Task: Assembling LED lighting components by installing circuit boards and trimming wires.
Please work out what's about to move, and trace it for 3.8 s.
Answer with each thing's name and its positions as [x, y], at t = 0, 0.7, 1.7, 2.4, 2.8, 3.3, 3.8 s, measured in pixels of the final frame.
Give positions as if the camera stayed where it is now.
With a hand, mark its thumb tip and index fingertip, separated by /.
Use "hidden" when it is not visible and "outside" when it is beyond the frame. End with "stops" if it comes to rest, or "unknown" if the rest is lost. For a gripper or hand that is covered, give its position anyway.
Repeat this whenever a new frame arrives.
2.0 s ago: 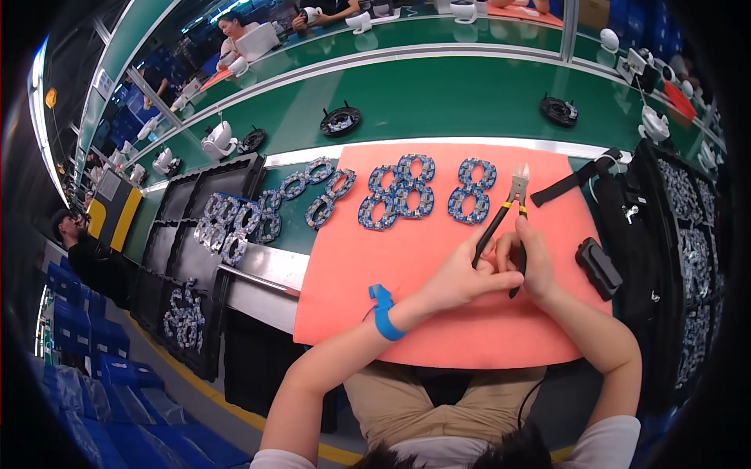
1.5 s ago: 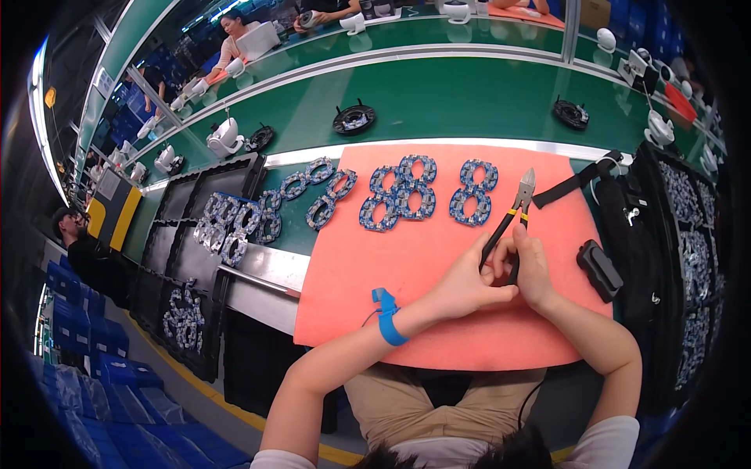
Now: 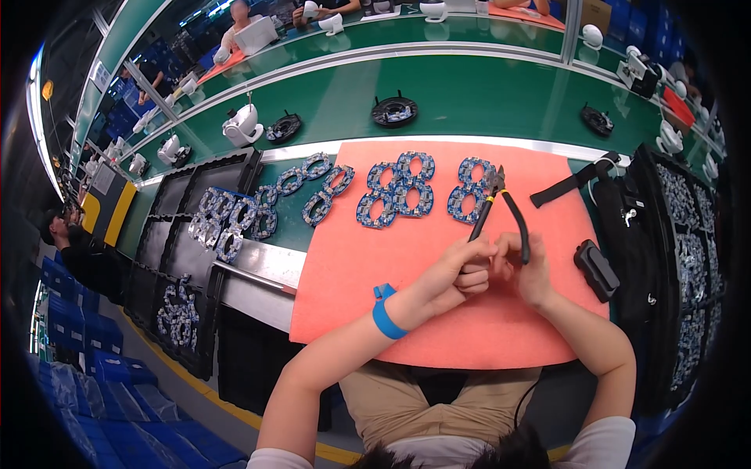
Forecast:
black and yellow cutting pliers: [499, 199] [498, 210] [536, 208] [521, 205] [522, 208] [519, 210] [527, 206]
white round housing with wires: [241, 125] [241, 125] [241, 125] [241, 125] [291, 110] [308, 109] [415, 221]
left hand: [492, 247]/[480, 251] [494, 248]/[489, 257] [517, 286]/[509, 249] [319, 112]/[305, 101] [299, 133]/[291, 103] [300, 129]/[295, 114] [355, 248]/[361, 216]
right hand: [520, 231]/[503, 268] [488, 252]/[501, 262] [522, 220]/[510, 228] [509, 209]/[502, 229] [508, 215]/[503, 231] [506, 218]/[501, 234] [515, 207]/[504, 227]

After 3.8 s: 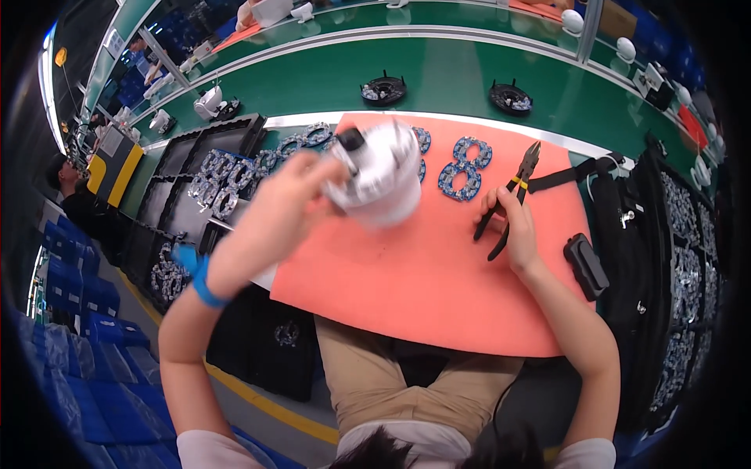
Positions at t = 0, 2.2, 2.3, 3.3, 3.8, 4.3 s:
black and yellow cutting pliers: [516, 188] [482, 259] [474, 268] [428, 79] [505, 136] [527, 162]
white round housing with wires: [375, 174] [400, 239] [400, 239] [413, 75] [525, 97] [525, 97]
left hand: [335, 210]/[343, 178] [365, 383]/[364, 380] [376, 407]/[373, 402] [418, 374]/[428, 366] [356, 330]/[365, 332] [393, 295]/[388, 263]
right hand: [503, 187]/[492, 207] [490, 268]/[483, 236] [485, 276]/[474, 241] [427, 86]/[435, 74] [508, 147]/[517, 131] [464, 155]/[490, 139]

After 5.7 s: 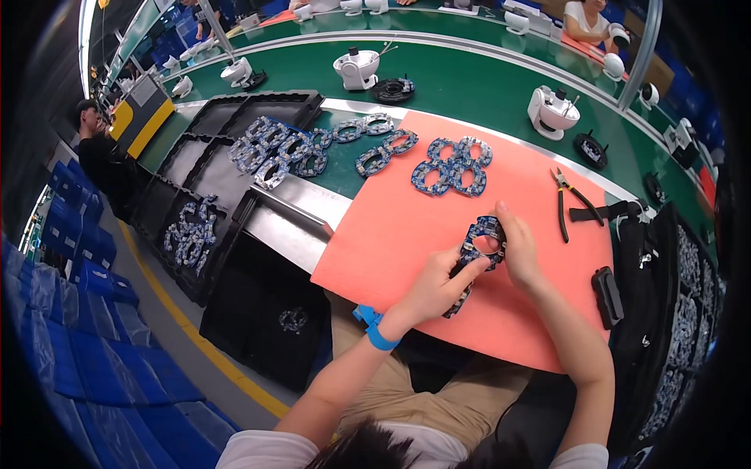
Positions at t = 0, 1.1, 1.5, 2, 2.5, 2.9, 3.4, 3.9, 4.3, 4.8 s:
blue figure-eight circuit board: [475, 258] [470, 257] [450, 273] [288, 345] [274, 372] [274, 362] [279, 365] [290, 346] [352, 350] [368, 361]
left hand: [484, 265]/[483, 269] [461, 250]/[454, 231] [453, 253]/[454, 251] [283, 345]/[285, 348] [267, 363]/[272, 364] [274, 363]/[274, 363] [278, 360]/[278, 365] [274, 332]/[295, 337] [360, 325]/[375, 343] [403, 373]/[395, 369]
right hand: [505, 199]/[490, 231] [467, 227]/[473, 239] [481, 229]/[470, 240] [508, 218]/[486, 249] [510, 218]/[494, 247] [511, 216]/[498, 243] [508, 216]/[496, 242] [399, 358]/[401, 332] [395, 371]/[388, 355] [415, 336]/[406, 335]

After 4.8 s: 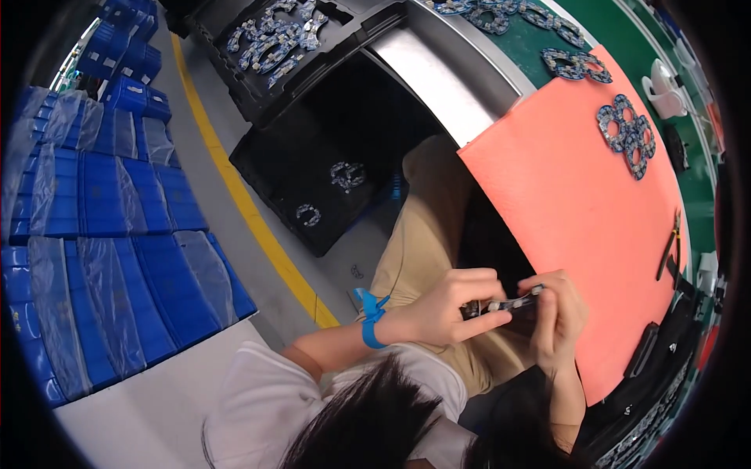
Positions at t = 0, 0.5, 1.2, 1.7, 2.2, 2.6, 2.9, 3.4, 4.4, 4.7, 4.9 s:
black and yellow cutting pliers: [674, 240] [674, 240] [674, 240] [674, 240] [674, 240] [674, 240] [674, 240] [673, 236] [672, 227] [686, 270] [680, 308]
white round housing with wires: [664, 90] [664, 90] [664, 90] [664, 90] [664, 90] [693, 163] [707, 172] [686, 231] [670, 271] [652, 259] [651, 255]
blue figure-eight circuit board: [502, 305] [284, 176] [294, 184] [301, 186] [301, 186] [301, 186] [301, 186] [301, 186] hidden hidden hidden
left hand: [503, 322]/[488, 308] [287, 176]/[293, 190] [310, 193]/[307, 191] [287, 196]/[285, 196] [278, 194]/[277, 197] [258, 185]/[258, 183] [322, 206]/[320, 203] [487, 271]/[491, 256] [692, 225]/[697, 224] [690, 249]/[688, 240] [684, 247]/[679, 238]
right hand: [541, 289]/[530, 281] [603, 270]/[581, 264] [626, 261]/[603, 268] [619, 270]/[597, 277] [613, 257]/[596, 265] [689, 172]/[709, 177] [703, 189]/[716, 191] [669, 278]/[689, 262] [663, 248]/[664, 258] [678, 284]/[677, 285] [671, 320]/[676, 315]

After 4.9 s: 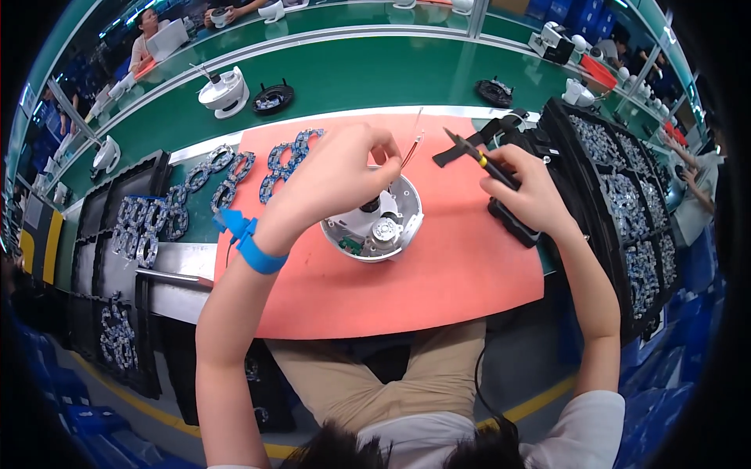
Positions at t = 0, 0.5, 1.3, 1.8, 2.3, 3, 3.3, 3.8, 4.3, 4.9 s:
black and yellow cutting pliers: [483, 162] [450, 178] [419, 174] [421, 251] [426, 125] [330, 82] [315, 80] [409, 253] [391, 148] [388, 154]
white round housing with wires: [374, 216] [375, 219] [374, 214] [365, 214] [404, 89] [437, 68] stops
white round housing with wires: [223, 90] [223, 90] [223, 90] [223, 90] [223, 90] [223, 90] [265, 76] [346, 197] [355, 206] [372, 204]
left hand: [389, 164]/[386, 163] [373, 180]/[363, 181] [373, 162]/[358, 162] [302, 196]/[291, 205] [307, 236]/[300, 242] [298, 235]/[294, 227] [299, 238]/[300, 223] [298, 222]/[293, 207] [331, 196]/[324, 192] [320, 192]/[313, 191]
right hand: [487, 183]/[492, 167] [480, 197]/[483, 166] [455, 182]/[458, 155] [444, 250]/[428, 216] [429, 131]/[421, 110] [344, 87]/[335, 68] [327, 77]/[322, 72] [415, 234]/[408, 220] [409, 144]/[395, 120] [406, 146]/[404, 136]

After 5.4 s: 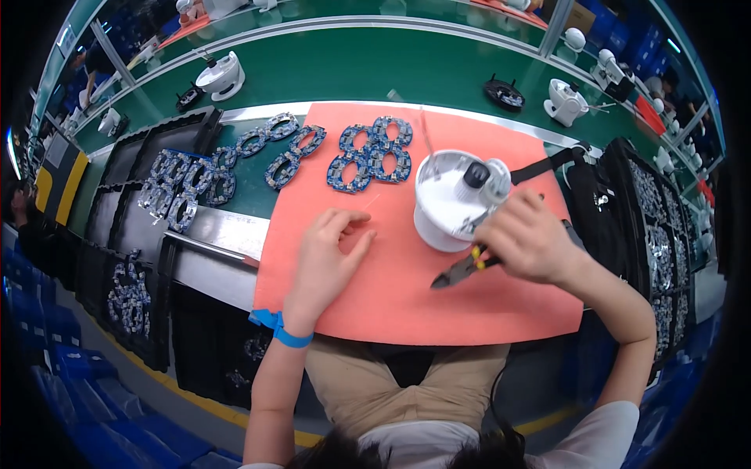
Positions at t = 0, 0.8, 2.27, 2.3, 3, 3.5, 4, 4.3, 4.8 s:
black and yellow cutting pliers: [475, 260] [450, 164] [457, 188] stops
white round housing with wires: [458, 199] [347, 222] stops
blue figure-eight circuit board: [391, 149] [391, 149] [401, 352] [394, 350] [267, 395] [275, 385] [258, 380] [251, 358] [332, 356]
left hand: [367, 235]/[364, 221] [367, 239]/[364, 228] [397, 387]/[393, 386] [398, 385]/[391, 378] [255, 385]/[262, 385] [272, 373]/[273, 381] [246, 373]/[249, 369] [251, 367]/[255, 361] [329, 354]/[332, 349]
right hand: [487, 240]/[489, 228] [461, 172]/[454, 149] [417, 304]/[417, 340] [409, 305]/[406, 337] [345, 323]/[358, 345] [356, 320]/[363, 332] [348, 328]/[348, 337] [302, 341]/[309, 349] [330, 324]/[334, 321]

